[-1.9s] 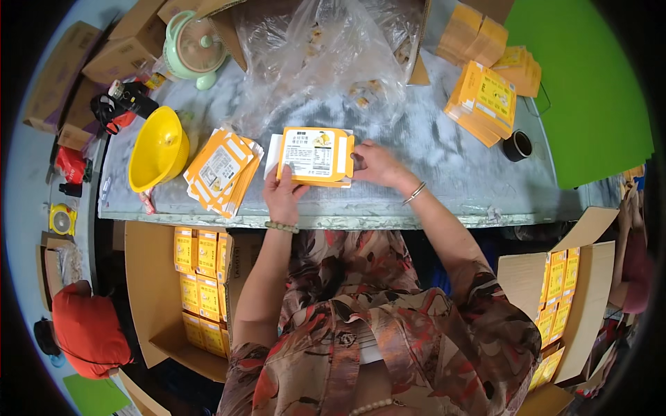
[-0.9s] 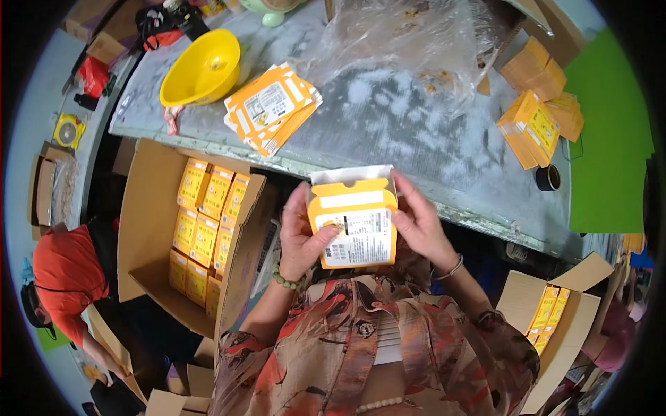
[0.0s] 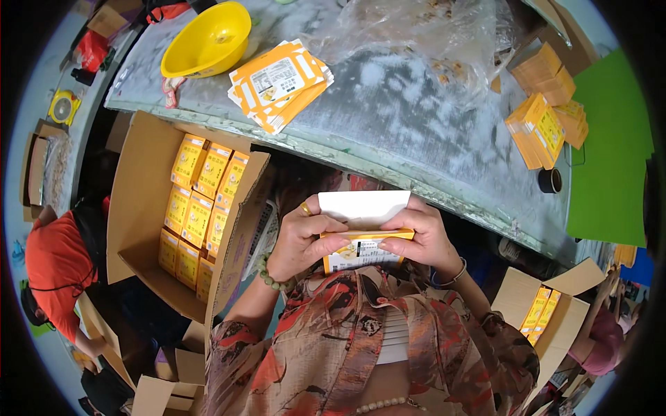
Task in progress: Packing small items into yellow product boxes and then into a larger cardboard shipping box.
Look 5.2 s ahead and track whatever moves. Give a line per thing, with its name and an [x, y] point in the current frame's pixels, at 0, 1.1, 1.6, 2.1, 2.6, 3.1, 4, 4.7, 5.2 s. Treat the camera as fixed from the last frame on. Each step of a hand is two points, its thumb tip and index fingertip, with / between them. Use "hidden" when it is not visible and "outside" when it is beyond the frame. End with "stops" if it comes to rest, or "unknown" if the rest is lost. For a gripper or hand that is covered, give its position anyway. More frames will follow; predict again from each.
yellow product box: [363, 239] [214, 152] [218, 169] [208, 170] stops
yellow product box: [278, 81] [278, 81] [278, 81] [278, 81] [278, 81] [278, 81] [279, 83] [285, 96] [354, 228]
left hand: [347, 246]/[345, 223] [193, 186]/[200, 175] [213, 186]/[217, 190] [219, 146]/[213, 141] [237, 240]/[221, 224] [242, 230]/[227, 207] [244, 136]/[232, 119] [270, 116]/[249, 86] [347, 215]/[346, 182]
right hand: [385, 247]/[384, 222] [339, 165]/[326, 117] [388, 156]/[383, 141] [315, 68]/[316, 58] [326, 83]/[321, 67] [328, 79]/[326, 64] [315, 57]/[317, 50] [327, 84]/[337, 83] [396, 225]/[391, 225]

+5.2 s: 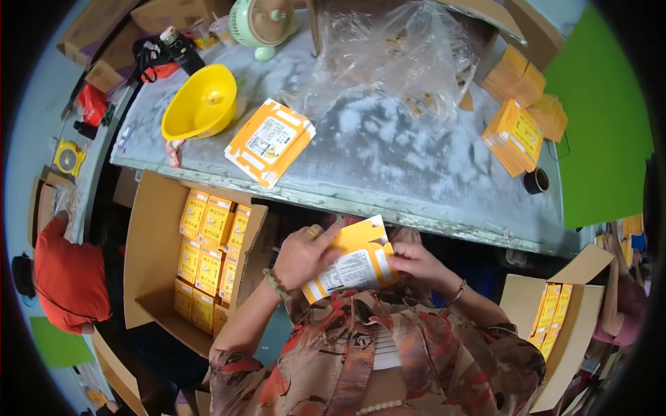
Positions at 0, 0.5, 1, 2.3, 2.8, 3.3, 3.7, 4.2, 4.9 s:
yellow product box: [349, 265] [357, 226] [357, 255] [319, 190] [319, 178] [322, 169] [308, 187] [326, 196] [303, 186]
clear plastic bag of candies: [390, 60] [390, 60] [390, 60] [390, 60] [382, 65] [387, 70] [388, 85] stops
left hand: [341, 254]/[337, 225] [342, 230]/[329, 205] [319, 221]/[328, 216] [291, 181]/[293, 174] [292, 170]/[293, 164] [291, 160]/[296, 157] [272, 184]/[280, 181] [291, 197]/[299, 193] [266, 191]/[275, 183]
right hand: [388, 257]/[384, 257] [390, 201]/[400, 173] [375, 230]/[369, 205] [377, 47]/[379, 40] [373, 91]/[374, 82] [380, 118]/[381, 103] [417, 145]/[416, 136] [445, 201]/[446, 183] [454, 183]/[457, 172]

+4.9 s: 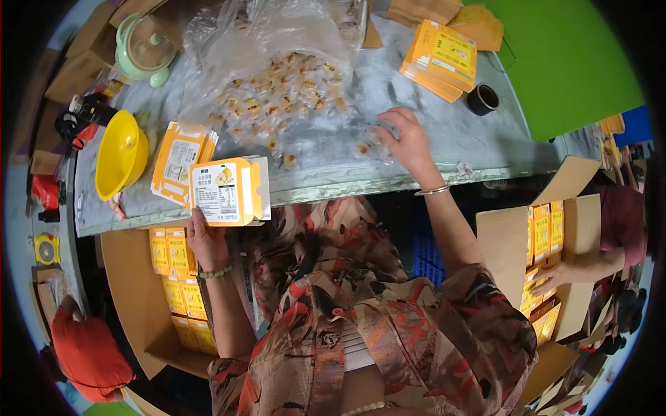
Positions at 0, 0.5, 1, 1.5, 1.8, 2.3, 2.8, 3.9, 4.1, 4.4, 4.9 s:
yellow product box: [227, 191] [242, 179] [301, 146] [296, 150] [261, 168] [258, 167] [296, 135] [297, 220] [304, 239] [301, 244] [302, 247]
handful of wrapped candies: hidden hidden hidden hidden [334, 101] [375, 140] [365, 142] hidden hidden hidden hidden
left hand: [192, 212]/[200, 200] [206, 198]/[213, 189] [268, 157]/[266, 152] [262, 173]/[273, 164] [227, 196]/[239, 184] [227, 190]/[236, 181] [267, 148]/[267, 140] [276, 228]/[237, 191] [275, 241]/[256, 215] [256, 238]/[266, 228] [262, 256]/[255, 236]
right hand: [379, 131]/[378, 119] [344, 172]/[336, 162] [376, 175]/[374, 131] [334, 164]/[328, 144] [338, 116]/[336, 98] [395, 151]/[386, 133] [380, 170]/[377, 127] [325, 179]/[319, 152] [324, 218]/[316, 185] [318, 221]/[305, 205] [312, 245]/[304, 222]

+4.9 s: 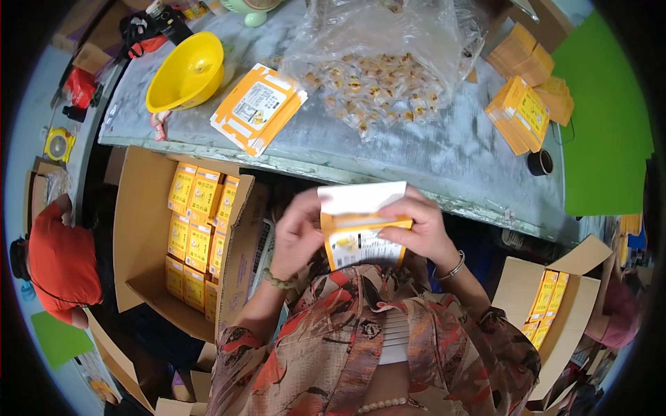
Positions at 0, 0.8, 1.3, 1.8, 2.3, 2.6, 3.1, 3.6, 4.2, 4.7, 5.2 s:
yellow product box: [363, 234] [195, 227] [234, 203] [223, 199] stops
yellow product box: [258, 106] [258, 106] [258, 106] [258, 106] [258, 106] [255, 98] [305, 193] [353, 235] [353, 228] [351, 231] [331, 168]
left hand: [331, 229]/[328, 208] [189, 246]/[183, 243] [227, 224]/[229, 221] [209, 180]/[198, 175] [270, 140]/[255, 123] [269, 140]/[254, 120] [276, 174]/[274, 157] [347, 232]/[336, 210] [317, 196]/[324, 200] [321, 223]/[329, 209] [289, 170]/[297, 165]
right hand: [381, 235]/[384, 211] [337, 161]/[330, 131] [364, 174]/[359, 156] [314, 116]/[311, 111] [272, 94]/[272, 74] [271, 82]/[275, 64] [340, 164]/[341, 151] [379, 215]/[376, 209] [376, 204]/[372, 185] [372, 193]/[369, 180] [402, 159]/[404, 139]

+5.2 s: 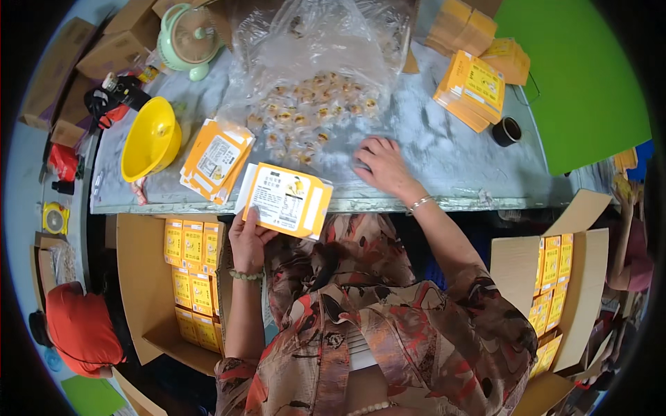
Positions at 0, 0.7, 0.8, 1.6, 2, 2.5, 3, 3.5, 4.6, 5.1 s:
yellow product box: [285, 201] [282, 200] [280, 201] [337, 144] [359, 142] [278, 180] [294, 174] [303, 174] [346, 146] [328, 247]
handful of wrapped candies: hidden [385, 168] [385, 168] [389, 160] [394, 158] hidden hidden hidden hidden hidden
handful of wrapped candies: hidden hidden hidden hidden hidden [344, 113] [403, 161] [403, 165] hidden hidden
left hand: [251, 211]/[259, 205] [245, 213]/[252, 206] [244, 213]/[252, 206] [302, 149]/[302, 145] [325, 152]/[329, 152] [243, 208]/[253, 196] [261, 196]/[270, 190] [267, 194]/[275, 188] [322, 189]/[325, 179] [317, 248]/[285, 206]
right hand: [357, 171]/[353, 152] [368, 116]/[363, 106] [374, 117]/[368, 109] [401, 187]/[393, 139] [381, 173]/[383, 143] [342, 122]/[346, 106] [411, 170]/[403, 149] [413, 178]/[409, 149] [367, 157]/[363, 144] [339, 212]/[332, 187]

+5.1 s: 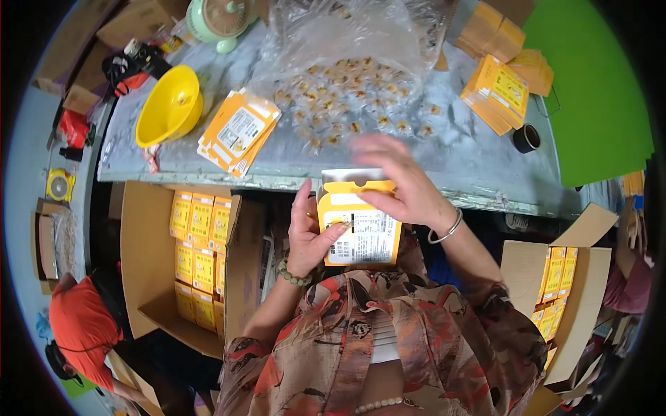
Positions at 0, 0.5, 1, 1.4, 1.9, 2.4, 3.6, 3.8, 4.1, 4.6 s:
yellow product box: [359, 224] [338, 236] [337, 238] [343, 245] [282, 250] [175, 264] stops
left hand: [341, 227]/[314, 181] [303, 219]/[316, 222] [306, 222]/[322, 219] [333, 247]/[332, 238] [257, 210]/[298, 211] [174, 283]/[170, 284] [211, 183]/[198, 173] [257, 157]/[242, 140] [259, 158]/[247, 142] unknown
right hand: [371, 192]/[368, 165] [372, 215]/[365, 190] [365, 216]/[356, 208] [361, 245]/[357, 232] [334, 258]/[314, 228] [315, 182]/[304, 171] [266, 112]/[265, 108] [256, 113]/[255, 105] [255, 109]/[253, 96] [254, 114]/[257, 101]

